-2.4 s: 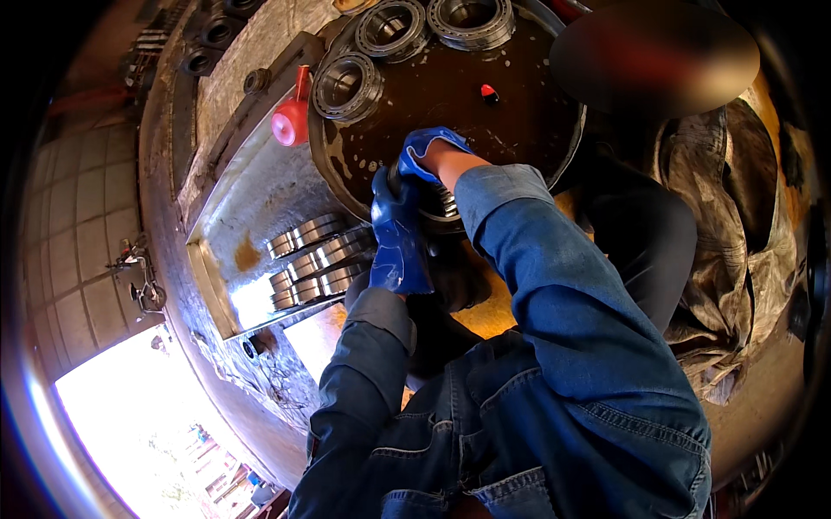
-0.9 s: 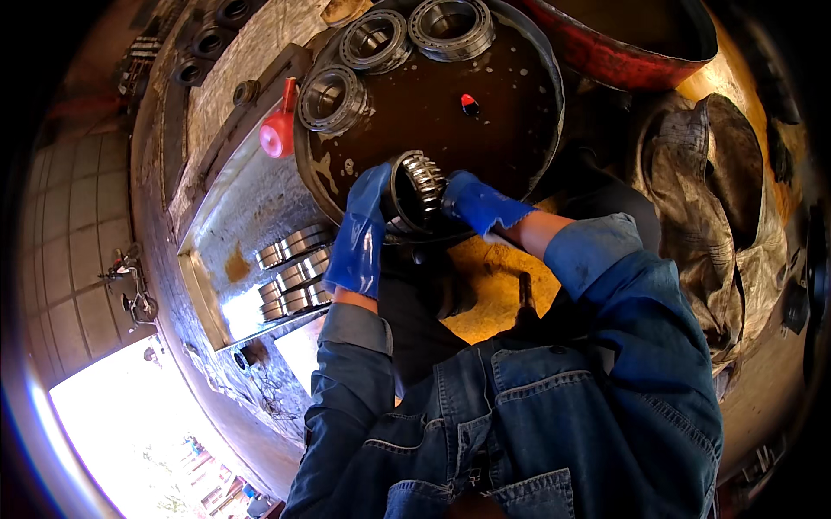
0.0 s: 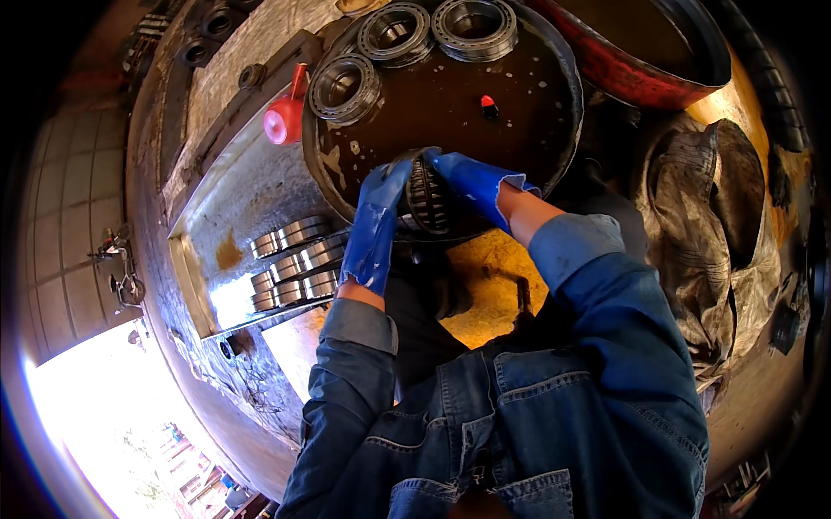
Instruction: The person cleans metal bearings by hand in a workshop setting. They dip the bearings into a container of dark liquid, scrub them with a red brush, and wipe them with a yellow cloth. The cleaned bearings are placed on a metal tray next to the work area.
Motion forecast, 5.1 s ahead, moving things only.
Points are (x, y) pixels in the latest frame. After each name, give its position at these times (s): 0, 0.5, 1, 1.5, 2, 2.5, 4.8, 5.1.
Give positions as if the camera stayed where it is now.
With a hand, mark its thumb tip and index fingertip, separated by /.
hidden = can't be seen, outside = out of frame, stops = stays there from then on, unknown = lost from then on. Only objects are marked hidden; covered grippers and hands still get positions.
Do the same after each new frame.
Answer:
steel roller bearing: (421, 195) (421, 183) (421, 176) (432, 171) (432, 184) (428, 181) (407, 194) (425, 185)
brush with red-tipped black handle: (490, 109) (490, 109) (490, 109) (499, 113) (427, 150) (464, 117) (441, 133) (481, 132)
left hand: (404, 161)/(407, 164) (408, 162)/(408, 166) (430, 171)/(393, 165) (445, 188)/(415, 160) (433, 212)/(404, 181) (413, 198)/(398, 175) (406, 216)/(387, 184) (440, 182)/(430, 159)
right hand: (426, 149)/(417, 172) (430, 209)/(430, 207) (493, 124)/(518, 118) (494, 115)/(511, 114) (424, 140)/(424, 140) (444, 124)/(447, 131) (422, 133)/(428, 144) (468, 132)/(474, 140)

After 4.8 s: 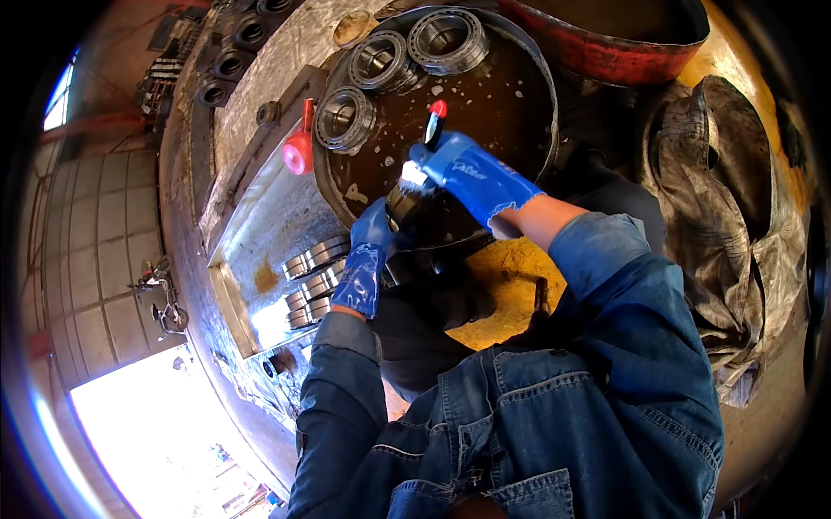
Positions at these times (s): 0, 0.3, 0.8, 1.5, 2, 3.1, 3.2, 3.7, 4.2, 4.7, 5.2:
steel roller bearing: (413, 208) (429, 197) (428, 196) (406, 201) (419, 207) (425, 200) (428, 198) (424, 200) (421, 202) (417, 204) (418, 196)
brush with red-tipped black handle: (426, 148) (466, 141) (433, 134) (455, 145) (435, 151) (469, 144) (469, 139) (440, 208) (435, 195) (440, 175) (435, 213)
left hand: (414, 228)/(395, 200) (441, 193)/(431, 173) (427, 214)/(406, 183) (447, 179)/(441, 172) (418, 224)/(396, 196) (411, 199)/(408, 195) (403, 193)/(405, 192) unknown
right hand: (413, 150)/(423, 159) (458, 142)/(467, 149) (424, 130)/(430, 145) (452, 148)/(461, 149) (429, 141)/(436, 155) (451, 144)/(454, 153) (449, 139)/(451, 151) (428, 226)/(427, 225) (432, 200)/(425, 183) (427, 184)/(437, 197) (439, 215)/(440, 208)

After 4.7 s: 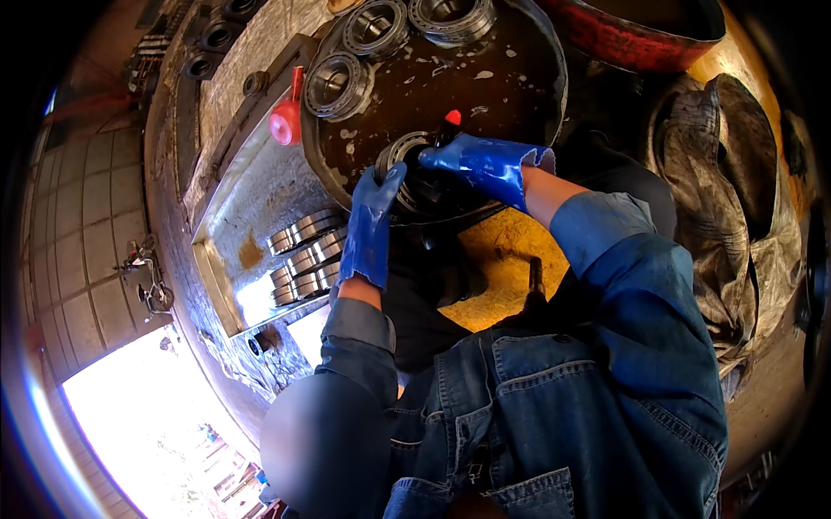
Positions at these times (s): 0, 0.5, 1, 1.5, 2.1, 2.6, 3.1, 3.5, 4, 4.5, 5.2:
brush with red-tipped black handle: (440, 143) (432, 184) (453, 137) (432, 171) (439, 150) (435, 150) (436, 171) (449, 129) (452, 123) (470, 104) (468, 124)
left hand: (402, 162)/(392, 165) (417, 156)/(385, 155) (420, 166)/(372, 159) (419, 133)/(397, 137) (421, 154)/(381, 146) (424, 169)/(373, 161) (418, 136)/(409, 140) (389, 186)/(392, 143) (416, 175)/(426, 172) (406, 174)/(406, 170) (389, 164)/(395, 166)
right hand: (426, 152)/(435, 167) (437, 186)/(437, 179) (436, 154)/(431, 168) (429, 174)/(433, 169) (435, 167)/(441, 166) (439, 171)/(436, 167) (442, 169)/(442, 158) (445, 132)/(455, 129) (446, 131)/(459, 127) (450, 103)/(457, 118) (455, 131)/(463, 132)

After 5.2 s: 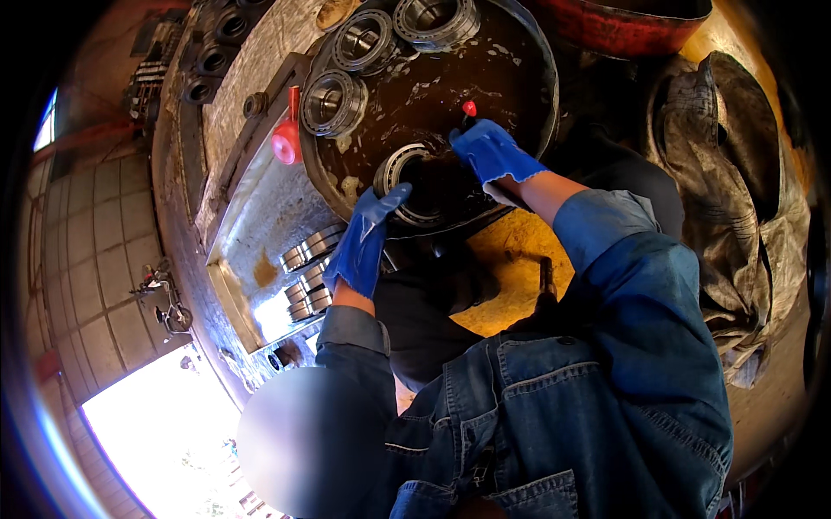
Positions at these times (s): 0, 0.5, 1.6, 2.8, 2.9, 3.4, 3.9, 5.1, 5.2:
brush with red-tipped black handle: (464, 131) (433, 178) (435, 181) (448, 157) (436, 169) (451, 151) (435, 186) (467, 82) (449, 81)
left hand: (390, 177)/(397, 179) (373, 167)/(391, 171) (418, 176)/(379, 175) (417, 168)/(393, 160) (420, 152)/(407, 154) (424, 189)/(376, 180) (416, 150)/(386, 146) (399, 163)/(404, 152) (399, 169)/(405, 148)
right hand: (451, 139)/(460, 140) (411, 194)/(409, 192) (442, 192)/(448, 182) (446, 179)/(454, 186) (441, 183)/(447, 187) (448, 180)/(450, 189) (438, 196)/(444, 189) (438, 107)/(460, 103) (427, 149)/(454, 146)

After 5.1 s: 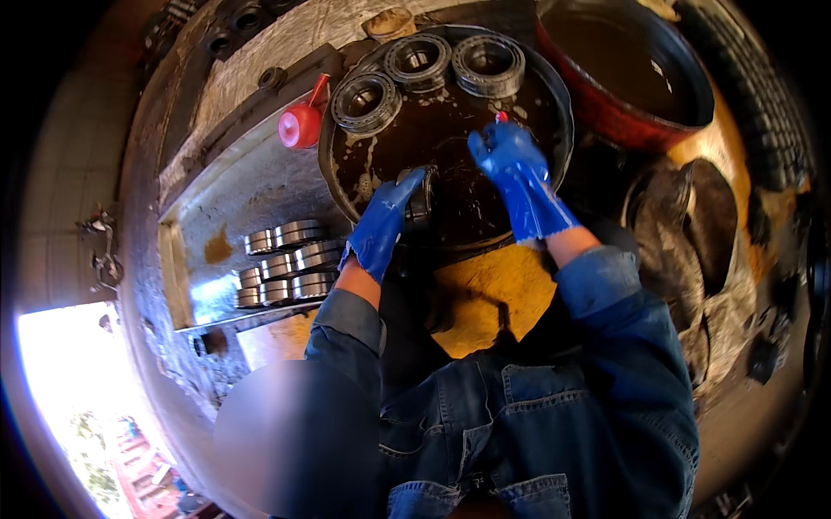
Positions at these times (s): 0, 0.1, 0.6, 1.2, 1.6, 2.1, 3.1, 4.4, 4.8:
steel roller bearing: (417, 196) (416, 200) (442, 194) (473, 186) (460, 182) (473, 181) (455, 186) stops
brush with red-tipped black handle: (500, 132) (474, 125) stops
left hand: (409, 183)/(412, 176) (411, 187)/(419, 171) (418, 169)/(437, 164) (459, 174)/(447, 153) (444, 169)/(464, 161) (450, 168)/(467, 162) (452, 177)/(461, 171) (466, 181)/(464, 166) (456, 183)/(457, 160)
right hand: (463, 145)/(479, 148) (441, 177)/(459, 183) (422, 194)/(444, 198) (458, 188)/(476, 181) (464, 185)/(479, 181) (469, 183)/(486, 179) (437, 202)/(468, 200) stops

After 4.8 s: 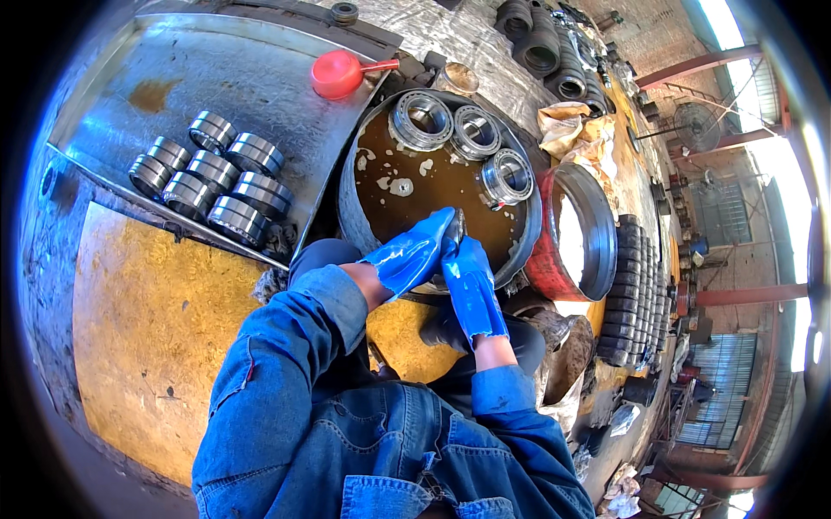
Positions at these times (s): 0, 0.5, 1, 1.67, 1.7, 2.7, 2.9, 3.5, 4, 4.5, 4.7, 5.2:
steel roller bearing: (453, 235) (453, 236) (462, 238) (454, 235) (455, 236) (451, 236) (460, 239) (457, 237) (445, 208) (309, 151) (300, 167) (293, 172)
left hand: (456, 235)/(457, 218) (462, 238)/(462, 227) (453, 227)/(462, 227) (451, 235)/(462, 226) (454, 237)/(463, 227) (452, 233)/(462, 222) (463, 238)/(467, 227) (457, 228)/(464, 217) (431, 174)/(446, 177) (286, 129)/(301, 133) (276, 139)/(288, 145) (271, 156)/(275, 165)
right hand: (448, 236)/(454, 250) (447, 239)/(454, 248) (450, 239)/(457, 249) (443, 233)/(454, 248) (444, 233)/(455, 248) (445, 236)/(453, 246) (452, 238)/(462, 252) (452, 234)/(463, 250) (449, 202)/(461, 219) (325, 139)/(343, 147) (303, 152)/(319, 159) (292, 165)/(306, 169)

